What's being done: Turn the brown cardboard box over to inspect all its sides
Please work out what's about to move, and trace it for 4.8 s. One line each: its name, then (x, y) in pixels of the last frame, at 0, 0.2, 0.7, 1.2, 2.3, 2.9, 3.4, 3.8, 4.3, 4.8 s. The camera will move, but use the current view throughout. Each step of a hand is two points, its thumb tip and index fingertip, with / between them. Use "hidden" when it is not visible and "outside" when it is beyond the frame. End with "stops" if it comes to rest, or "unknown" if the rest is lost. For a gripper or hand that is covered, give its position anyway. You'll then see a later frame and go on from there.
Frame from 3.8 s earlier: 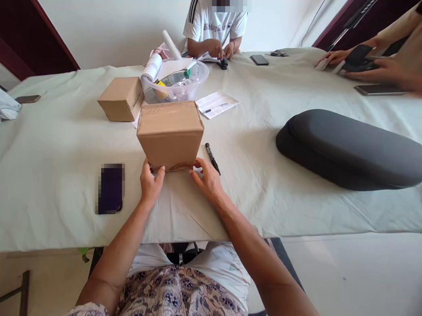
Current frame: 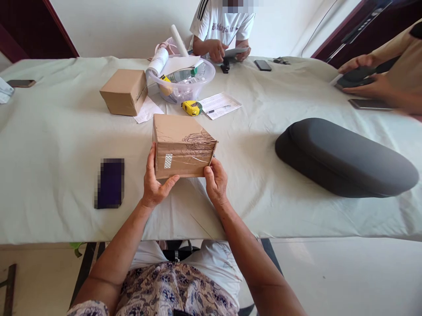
brown cardboard box with black scribbles: (183, 147) (189, 148) (183, 156) (182, 154) (171, 147) (174, 146) (184, 149) (187, 152) (182, 149) (173, 147)
left hand: (178, 177)/(151, 149) (179, 179)/(163, 154) (175, 179)/(167, 159) (180, 175)/(166, 160) (167, 166)/(148, 147) (185, 183)/(155, 148) (183, 181)/(169, 156) (175, 182)/(168, 158) (159, 165)/(163, 156) (156, 159)/(150, 152)
right hand: (206, 167)/(201, 160) (212, 167)/(214, 155) (197, 174)/(201, 156) (194, 172)/(203, 159) (187, 179)/(183, 164) (187, 180)/(183, 164) (184, 175)/(189, 167) (224, 152)/(228, 151) (220, 156)/(218, 164) (194, 170)/(201, 170)

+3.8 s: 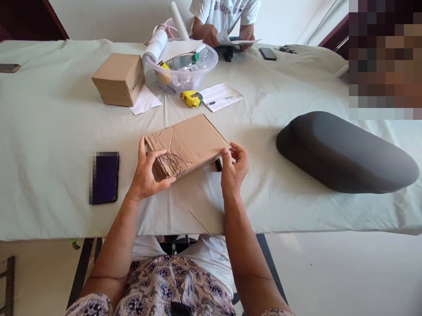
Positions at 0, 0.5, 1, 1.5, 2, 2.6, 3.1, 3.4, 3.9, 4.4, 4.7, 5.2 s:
brown cardboard box with black scribbles: (185, 147) (180, 143) (171, 141) (182, 131) (185, 125) (167, 124) (167, 122) (168, 132) (168, 137) (177, 143) (180, 147) (180, 147)
left hand: (173, 178)/(165, 152) (155, 160)/(160, 151) (153, 154)/(147, 146) (150, 153)/(149, 152) (150, 157)/(150, 151) (154, 157)/(159, 160) (155, 156)/(164, 154) (140, 152)/(172, 150) (122, 159)/(133, 144) (143, 159)/(138, 143) (182, 170)/(152, 147) (168, 162)/(155, 150)
right hand: (224, 147)/(228, 146) (220, 151)/(217, 159) (193, 165)/(200, 165) (220, 157)/(219, 156) (194, 163)/(203, 145) (190, 166)/(192, 148) (194, 165)/(198, 148) (207, 161)/(207, 154) (213, 160)/(210, 159) (209, 161)/(209, 159) (183, 165)/(199, 160) (217, 157)/(217, 155)

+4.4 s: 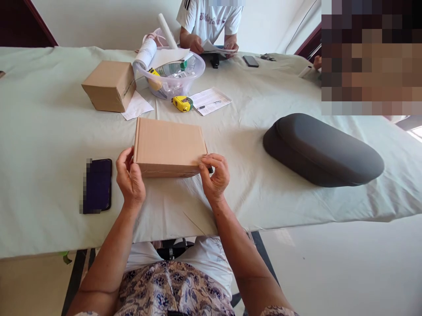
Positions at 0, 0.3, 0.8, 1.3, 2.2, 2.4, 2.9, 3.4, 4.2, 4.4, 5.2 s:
brown cardboard box with black scribbles: (169, 147) (173, 151) (173, 150) (171, 149) (170, 150) (171, 151) (170, 152) (170, 144) (167, 146) (157, 145) (176, 146)
left hand: (136, 164)/(131, 148) (176, 173)/(145, 152) (161, 166)/(148, 155) (139, 167)/(135, 152) (130, 159)/(129, 160) (128, 160)/(129, 161) (130, 160)/(129, 162) (141, 160)/(132, 156) (144, 162)/(131, 150) (146, 161)/(125, 140) (174, 180)/(166, 158)
right hand: (201, 163)/(201, 162) (177, 169)/(192, 162) (208, 160)/(209, 158) (208, 158)/(217, 142) (212, 162)/(209, 161) (214, 166)/(213, 150) (213, 164)/(210, 148) (206, 158)/(206, 146) (209, 162)/(207, 147) (192, 170)/(189, 156) (192, 175)/(205, 152)

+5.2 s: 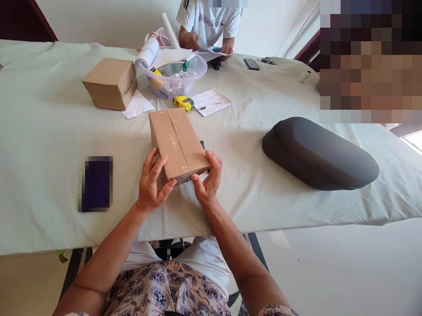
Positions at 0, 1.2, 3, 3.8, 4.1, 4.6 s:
brown cardboard box with black scribbles: (177, 146) (165, 142) (170, 142) (174, 144) (174, 146) (178, 147)
left hand: (174, 181)/(167, 157) (146, 170)/(148, 154) unknown
right hand: (193, 176)/(206, 153) (180, 170)/(181, 159) (173, 178)/(171, 171) (217, 156)/(213, 157) (219, 156)/(213, 164) (221, 157)/(216, 165)

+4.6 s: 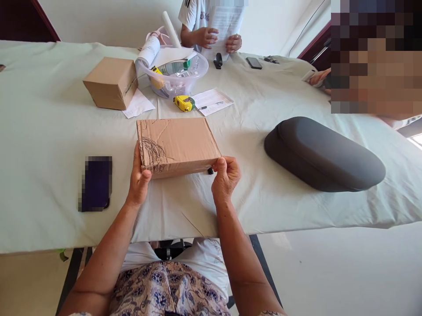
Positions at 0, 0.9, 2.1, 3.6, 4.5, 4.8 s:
brown cardboard box with black scribbles: (177, 147) (164, 148) (180, 142) (171, 142) (156, 141) (148, 138)
left hand: (143, 171)/(141, 141) (120, 159)/(134, 150) (169, 173)/(128, 150) (153, 163)/(132, 147) (133, 166)/(107, 147) (142, 172)/(105, 151)
right hand: (221, 156)/(216, 164) (200, 166)/(202, 150) (183, 169)/(223, 146) (205, 161)/(207, 147) (204, 161)/(200, 152) (196, 162)/(192, 163)

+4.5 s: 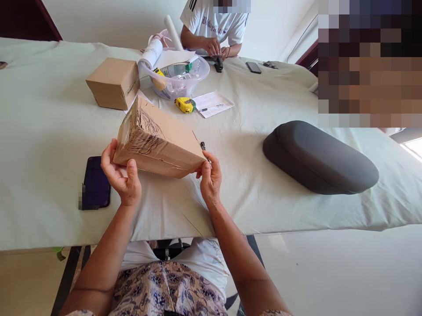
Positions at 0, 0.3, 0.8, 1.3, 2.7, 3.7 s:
brown cardboard box with black scribbles: (158, 140) (151, 138) (150, 138) (158, 136) (176, 144) (176, 143)
left hand: (136, 164)/(111, 145) (145, 171)/(109, 149) (150, 174)/(117, 156) (155, 166)/(135, 144) (169, 172)/(159, 151) (168, 170)/(161, 153)
right hand: (205, 161)/(201, 153) (197, 162)/(193, 164) (190, 163)/(188, 168) (190, 165)/(188, 171) (207, 166)/(202, 149) (194, 158)/(203, 142)

